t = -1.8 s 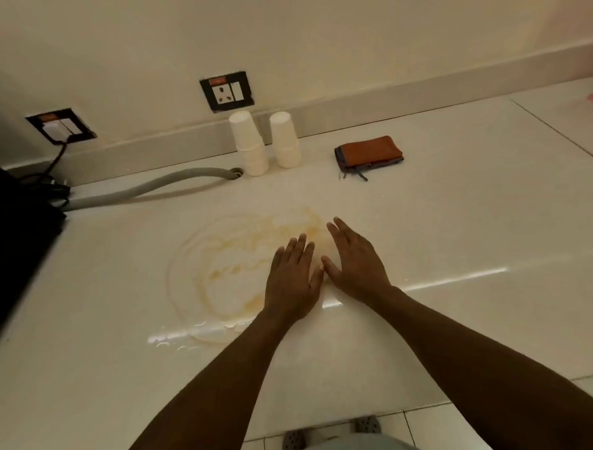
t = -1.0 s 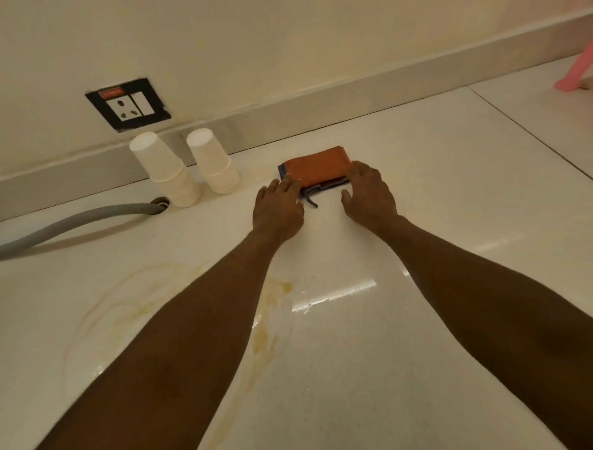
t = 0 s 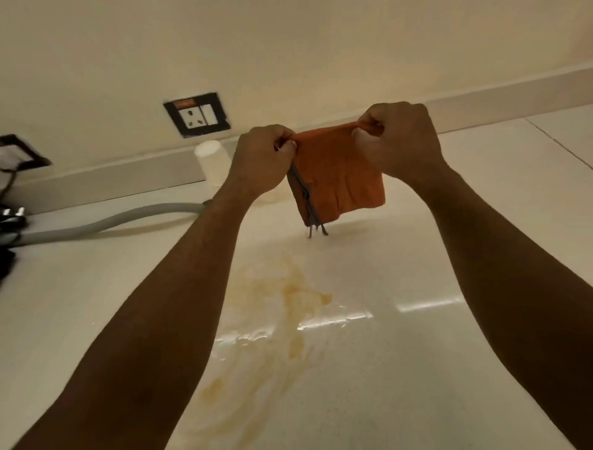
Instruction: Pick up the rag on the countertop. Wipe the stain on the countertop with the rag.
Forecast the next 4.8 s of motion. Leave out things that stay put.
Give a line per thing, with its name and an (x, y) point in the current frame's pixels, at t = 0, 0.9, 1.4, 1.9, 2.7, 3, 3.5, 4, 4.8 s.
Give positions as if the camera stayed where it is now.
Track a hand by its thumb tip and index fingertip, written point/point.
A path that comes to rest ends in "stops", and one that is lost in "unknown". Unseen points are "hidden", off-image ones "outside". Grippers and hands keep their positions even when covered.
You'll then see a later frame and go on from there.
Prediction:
orange rag with blue trim: (335, 173) (34, 293) (63, 321) (115, 285) (112, 294) (182, 272) (337, 262) (115, 309) (406, 294)
left hand: (290, 137)/(296, 137) (54, 307)/(64, 301) (73, 313)/(67, 292) (85, 307)/(76, 287) (94, 307)/(82, 286) (94, 308)/(85, 286) (95, 307)/(85, 286) (89, 305)/(83, 286) (91, 332)/(88, 309)
right hand: (360, 128)/(357, 129) (121, 285)/(127, 277) (83, 305)/(113, 273) (114, 282)/(126, 252) (117, 291)/(125, 262) (187, 263)/(190, 238) (335, 245)/(350, 226) (123, 298)/(134, 271) (402, 276)/(410, 254)

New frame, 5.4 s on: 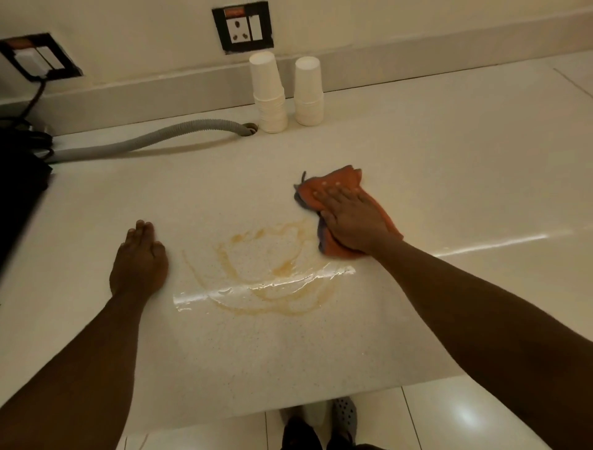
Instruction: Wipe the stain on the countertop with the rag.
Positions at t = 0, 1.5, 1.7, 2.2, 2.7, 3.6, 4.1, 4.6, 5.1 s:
orange rag with blue trim: (345, 212) (345, 205) (351, 241) (409, 229) (499, 264) (320, 263) (352, 224) (394, 237) (295, 284)
right hand: (325, 211)/(319, 189) (324, 200)/(325, 179) (339, 237)/(334, 213) (385, 227)/(392, 199) (464, 250)/(475, 229) (294, 261)/(299, 230) (323, 217)/(332, 193) (375, 229)/(382, 205) (274, 290)/(277, 256)

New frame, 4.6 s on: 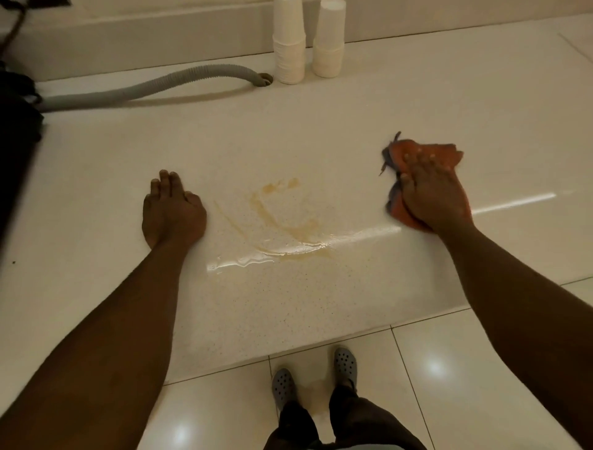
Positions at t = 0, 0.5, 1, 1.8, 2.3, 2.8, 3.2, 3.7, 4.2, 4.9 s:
orange rag with blue trim: (425, 184) (337, 228) (330, 176) (244, 203) (229, 154) (335, 183) (335, 253) (351, 242) (338, 230) (211, 330)
left hand: (185, 193)/(169, 174) (185, 193)/(168, 174) (146, 221)/(128, 202) (142, 224)/(126, 203) (142, 225)/(127, 203) (142, 225)/(128, 204) (135, 236)/(133, 211) (145, 250)/(139, 226) (134, 269)/(127, 243) (132, 264)/(127, 242)
right hand: (408, 176)/(412, 153) (319, 233)/(315, 203) (307, 170)/(310, 148) (223, 212)/(211, 191) (203, 163)/(198, 142) (315, 180)/(311, 161) (311, 258)/(293, 231) (317, 247)/(323, 211) (313, 228)/(317, 200) (179, 356)/(167, 316)

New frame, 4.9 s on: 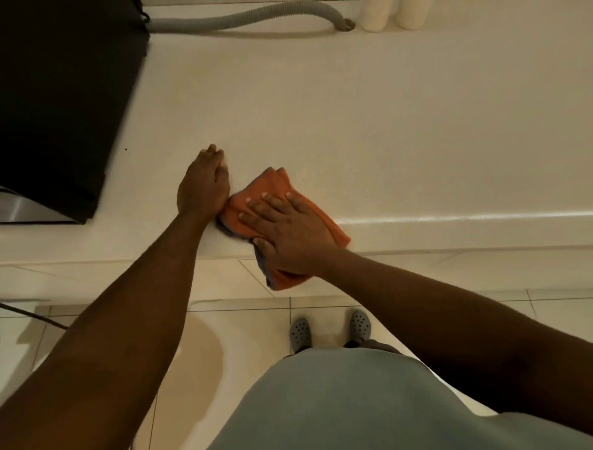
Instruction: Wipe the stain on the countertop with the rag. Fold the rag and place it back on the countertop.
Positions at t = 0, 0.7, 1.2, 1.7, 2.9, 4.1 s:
orange rag with blue trim: (282, 226) (449, 205) (497, 167) (475, 129) (535, 88) (511, 29)
left hand: (221, 164)/(216, 148) (243, 167)/(218, 148) (285, 155)/(258, 139) (437, 126)/(418, 107) (527, 72)/(515, 50) (512, 46)/(496, 33)
right hand: (256, 239)/(247, 209) (428, 199)/(430, 172) (475, 157)/(477, 133) (464, 113)/(466, 94) (566, 74)/(563, 67) (516, 41)/(510, 39)

